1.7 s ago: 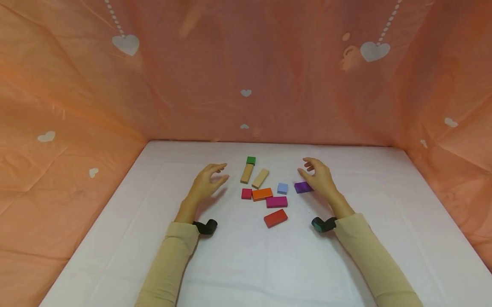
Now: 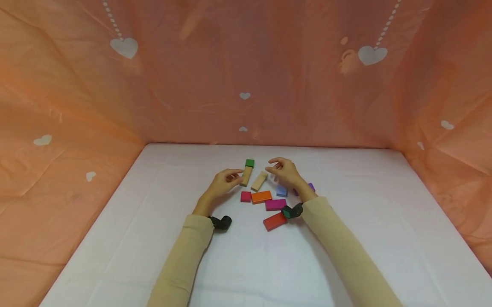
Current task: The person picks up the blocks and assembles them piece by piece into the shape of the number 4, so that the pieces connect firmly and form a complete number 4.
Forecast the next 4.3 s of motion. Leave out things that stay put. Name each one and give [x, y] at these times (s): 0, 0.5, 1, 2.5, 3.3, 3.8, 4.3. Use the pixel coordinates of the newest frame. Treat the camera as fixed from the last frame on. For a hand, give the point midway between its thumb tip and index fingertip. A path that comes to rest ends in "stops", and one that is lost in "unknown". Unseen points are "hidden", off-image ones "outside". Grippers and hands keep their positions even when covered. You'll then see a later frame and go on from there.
right hand: [265, 166] [259, 164] [255, 164] [250, 163] [251, 165] [252, 168] [251, 171]

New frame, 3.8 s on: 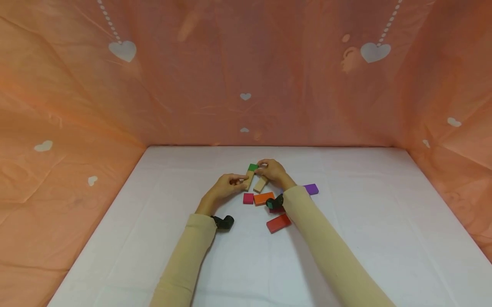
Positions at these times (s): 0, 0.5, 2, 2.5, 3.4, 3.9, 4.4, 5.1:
right hand: [253, 169] [253, 172] [254, 173] [256, 176] [253, 191] [250, 197] [248, 198] [246, 199]

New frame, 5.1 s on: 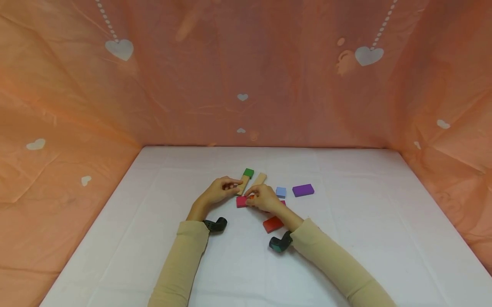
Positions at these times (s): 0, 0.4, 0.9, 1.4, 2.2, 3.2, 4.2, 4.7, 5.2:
left hand: [237, 187] [237, 187] [237, 187] [237, 187] [236, 187] [232, 192] [233, 197] stops
right hand: [242, 200] [241, 200] [238, 200] [238, 200] [237, 200] [247, 197] [260, 196] stops

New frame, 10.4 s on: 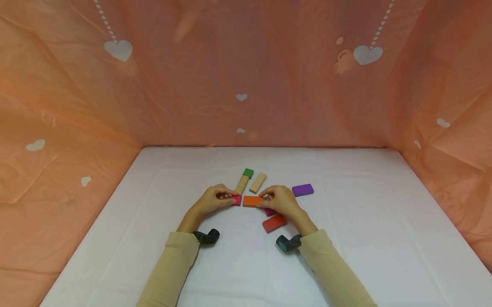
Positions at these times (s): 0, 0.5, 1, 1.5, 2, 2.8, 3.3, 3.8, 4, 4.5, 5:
right hand: [255, 201] [255, 201] [253, 202] [253, 202] [253, 202] [253, 201] [263, 197] [275, 194] [277, 193] [280, 192] [281, 193]

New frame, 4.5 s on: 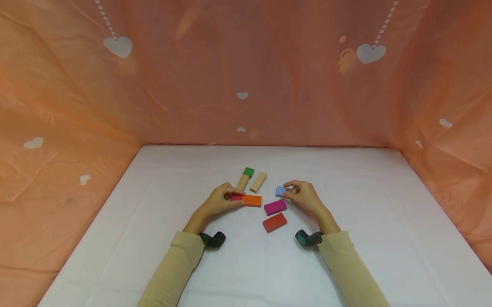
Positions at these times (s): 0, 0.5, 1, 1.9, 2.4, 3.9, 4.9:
light blue square block: [281, 192] [281, 192] [279, 193] [277, 193] [276, 194] [273, 197] [271, 200]
right hand: [280, 191] [282, 192] [280, 192] [277, 193] [277, 194] [273, 198] [271, 201]

